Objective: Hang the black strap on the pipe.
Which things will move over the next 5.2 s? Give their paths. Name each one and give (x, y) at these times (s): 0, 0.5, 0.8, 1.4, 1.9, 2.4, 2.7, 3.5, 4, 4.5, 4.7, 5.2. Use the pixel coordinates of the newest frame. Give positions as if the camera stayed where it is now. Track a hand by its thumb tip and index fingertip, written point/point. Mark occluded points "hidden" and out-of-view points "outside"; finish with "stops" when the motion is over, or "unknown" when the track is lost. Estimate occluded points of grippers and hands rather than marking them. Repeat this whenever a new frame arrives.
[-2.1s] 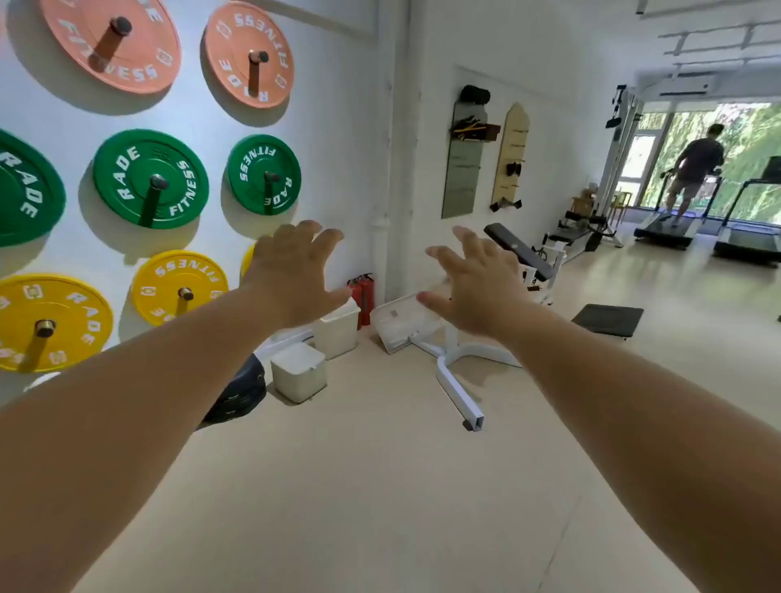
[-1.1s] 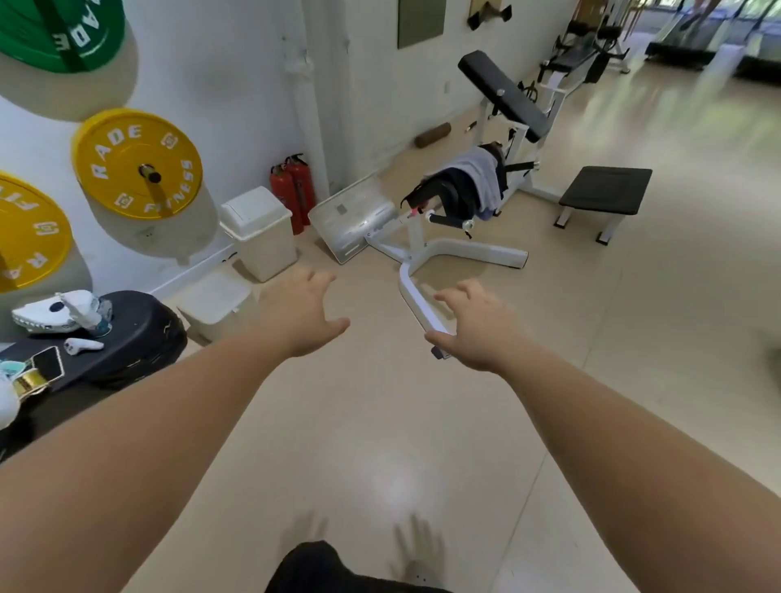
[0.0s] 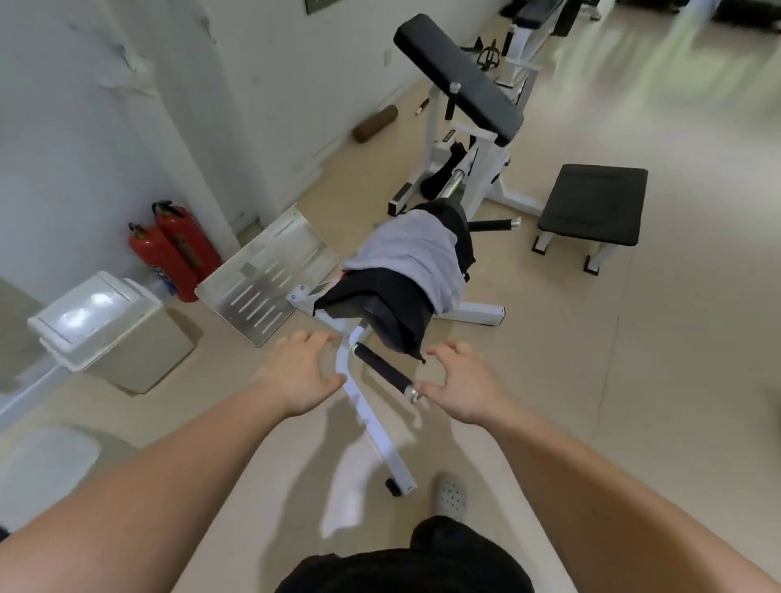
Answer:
black strap with loop: (372, 295) (372, 295) (372, 295) (378, 283) (416, 245) (373, 239) (379, 254) (403, 261) (412, 260) (396, 236) (380, 226) (292, 212)
black strap with loop: (454, 226) (454, 226) (454, 226) (454, 226) (454, 226) (454, 226) (454, 226) (435, 228) (443, 235) (446, 168) (436, 134) (357, 104)
left hand: (345, 373)/(330, 333) (379, 307)/(370, 281) (379, 307)/(385, 277) (396, 294)/(403, 261) (406, 233)/(410, 200) (380, 193)/(389, 190) (378, 212)/(392, 196) (402, 215)/(412, 212) (410, 214)/(417, 211) (398, 183)/(407, 177) (378, 166)/(389, 157) (255, 159)/(270, 144)
right hand: (418, 380)/(428, 348) (413, 326)/(414, 310) (398, 336)/(405, 328) (413, 315)/(423, 290) (439, 272)/(433, 233) (411, 239)/(393, 225) (434, 222)/(428, 223) (448, 224)/(460, 219) (469, 243)/(471, 242) (459, 141)/(455, 140) (438, 97)/(440, 88) (374, 38)/(344, 9)

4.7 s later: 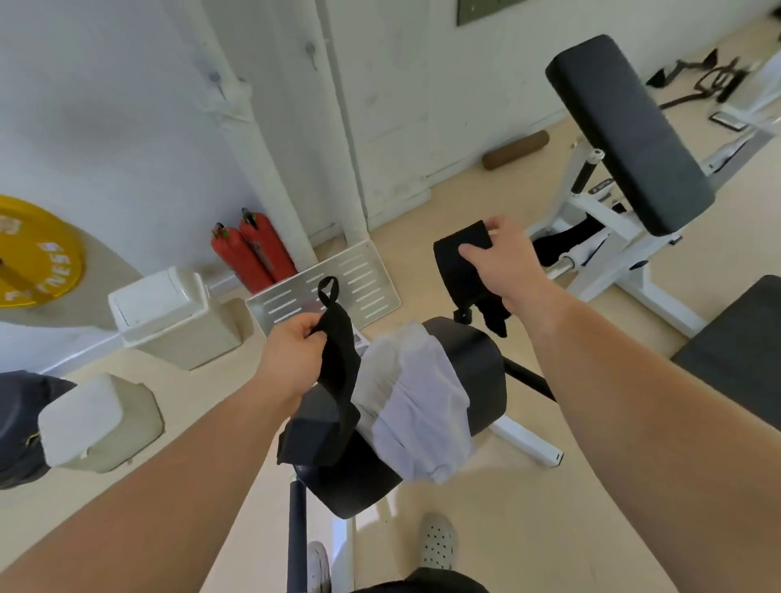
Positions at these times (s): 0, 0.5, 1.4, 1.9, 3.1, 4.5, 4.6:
black strap with loop: (331, 385) (203, 357) outside (51, 318) (140, 185) (242, 159) (242, 165)
black strap with loop: (466, 275) (295, 266) (34, 387) (70, 307) (143, 187) (247, 159) (248, 164)
left hand: (319, 335)/(340, 325) (103, 330)/(130, 314) outside outside (55, 107)/(48, 69) (196, 72)/(204, 72) (200, 78)/(207, 80)
right hand: (460, 245)/(478, 226) (261, 221)/(225, 171) outside outside (71, 104)/(62, 97) (187, 64)/(193, 58) (196, 74)/(195, 70)

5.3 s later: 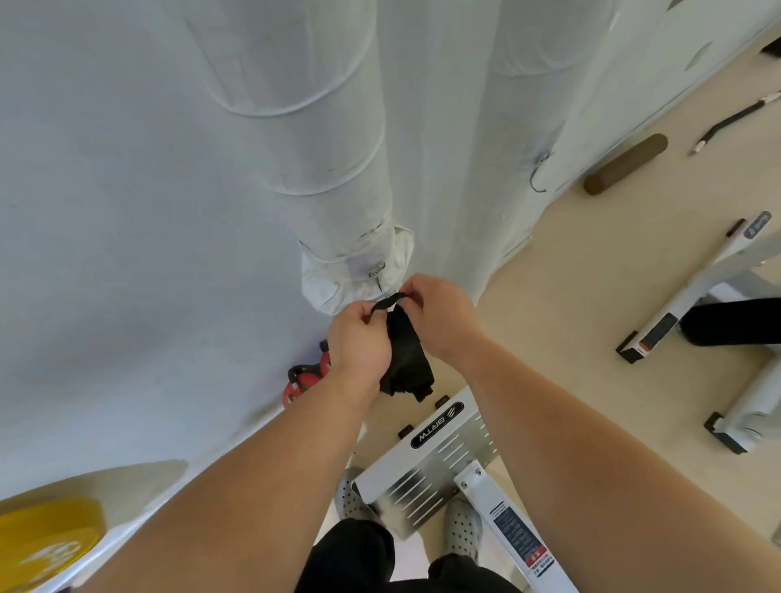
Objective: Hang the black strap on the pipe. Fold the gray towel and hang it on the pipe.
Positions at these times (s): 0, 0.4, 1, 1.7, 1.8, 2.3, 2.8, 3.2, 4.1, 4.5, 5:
black strap with loop: (404, 352) (403, 344) (395, 327) stops
black strap with loop: (410, 355) (409, 347) (397, 331) stops
left hand: (377, 310)/(389, 319) (373, 304)/(386, 314) (363, 332)/(368, 315) (442, 497)/(440, 472) (468, 565)/(464, 535) outside outside outside outside outside outside
right hand: (401, 294)/(400, 300) (398, 293)/(395, 298) (412, 312)/(410, 293) (507, 522)/(511, 491) outside/(530, 572) outside outside outside unknown

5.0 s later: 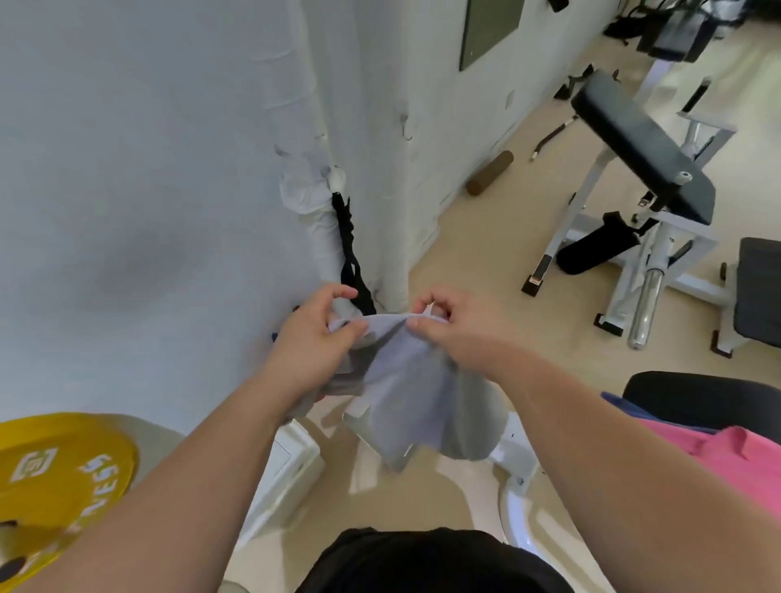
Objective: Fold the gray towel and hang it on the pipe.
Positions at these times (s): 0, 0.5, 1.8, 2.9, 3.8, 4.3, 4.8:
gray towel: (415, 385) (378, 336) (354, 344) (363, 356) (389, 330) (365, 324) (336, 306)
left hand: (362, 318)/(360, 296) (337, 287)/(337, 303) (364, 288)/(346, 270) (316, 273)/(323, 283) (365, 267)/(384, 268) (323, 252)/(338, 247) (232, 258)/(249, 253)
right hand: (413, 320)/(418, 320) (411, 305)/(414, 302) (377, 288)/(381, 287) (396, 272)/(409, 281) (376, 252)/(383, 254) (387, 293)/(392, 284) (421, 279)/(431, 277)

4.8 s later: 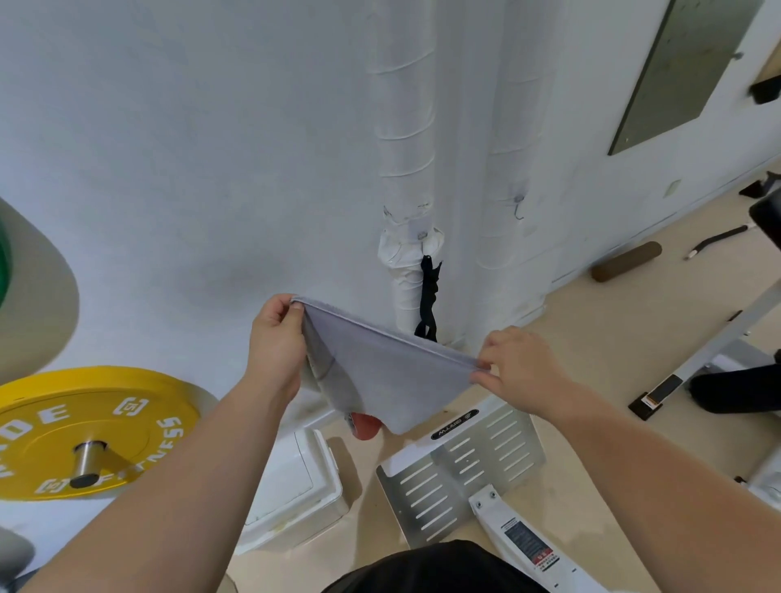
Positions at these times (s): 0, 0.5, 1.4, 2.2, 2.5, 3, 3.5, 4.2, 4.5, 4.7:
gray towel: (384, 367) (413, 340) (420, 323) (433, 403) (428, 403) (434, 415) (418, 361) (441, 355) (461, 357) (449, 360)
left hand: (295, 304)/(309, 304) (311, 282)/(320, 279) (325, 268)/(336, 268) (398, 314)/(403, 328) (424, 317)/(437, 332) (436, 334)/(441, 338) (381, 307)/(391, 317) (392, 325)/(397, 285) (455, 298)/(488, 247) (447, 286)/(472, 288)
right hand: (468, 373)/(481, 373) (518, 295)/(532, 300) (536, 272)/(548, 273) (465, 326)/(455, 321) (440, 343)/(428, 323) (428, 337)/(440, 335) (479, 322)/(486, 324) (462, 294)/(465, 262) (465, 290)/(472, 256) (465, 330)/(475, 285)

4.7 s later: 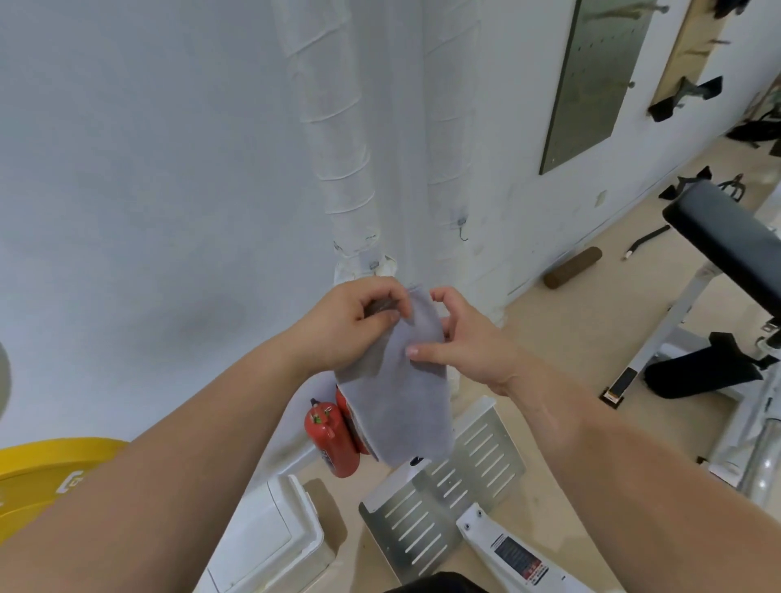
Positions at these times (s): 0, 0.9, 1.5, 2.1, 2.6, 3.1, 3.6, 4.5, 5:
gray towel: (398, 385) (372, 393) (383, 403) (385, 381) (420, 380) (447, 366) (392, 346) (349, 328) (442, 273)
left hand: (388, 314)/(409, 315) (269, 350)/(302, 346) (317, 391)/(325, 366) (384, 364)/(386, 346) (408, 364)/(424, 337) (442, 364)/(405, 323) (378, 353)/(353, 310) (339, 345)/(340, 319) (427, 272)/(421, 253)
right hand: (410, 355)/(417, 310) (455, 392)/(451, 375) (444, 400)/(429, 365) (386, 373)/(392, 330) (422, 356)/(435, 346) (453, 321)/(463, 302) (424, 342)/(402, 332) (364, 341)/(358, 321) (460, 267)/(456, 251)

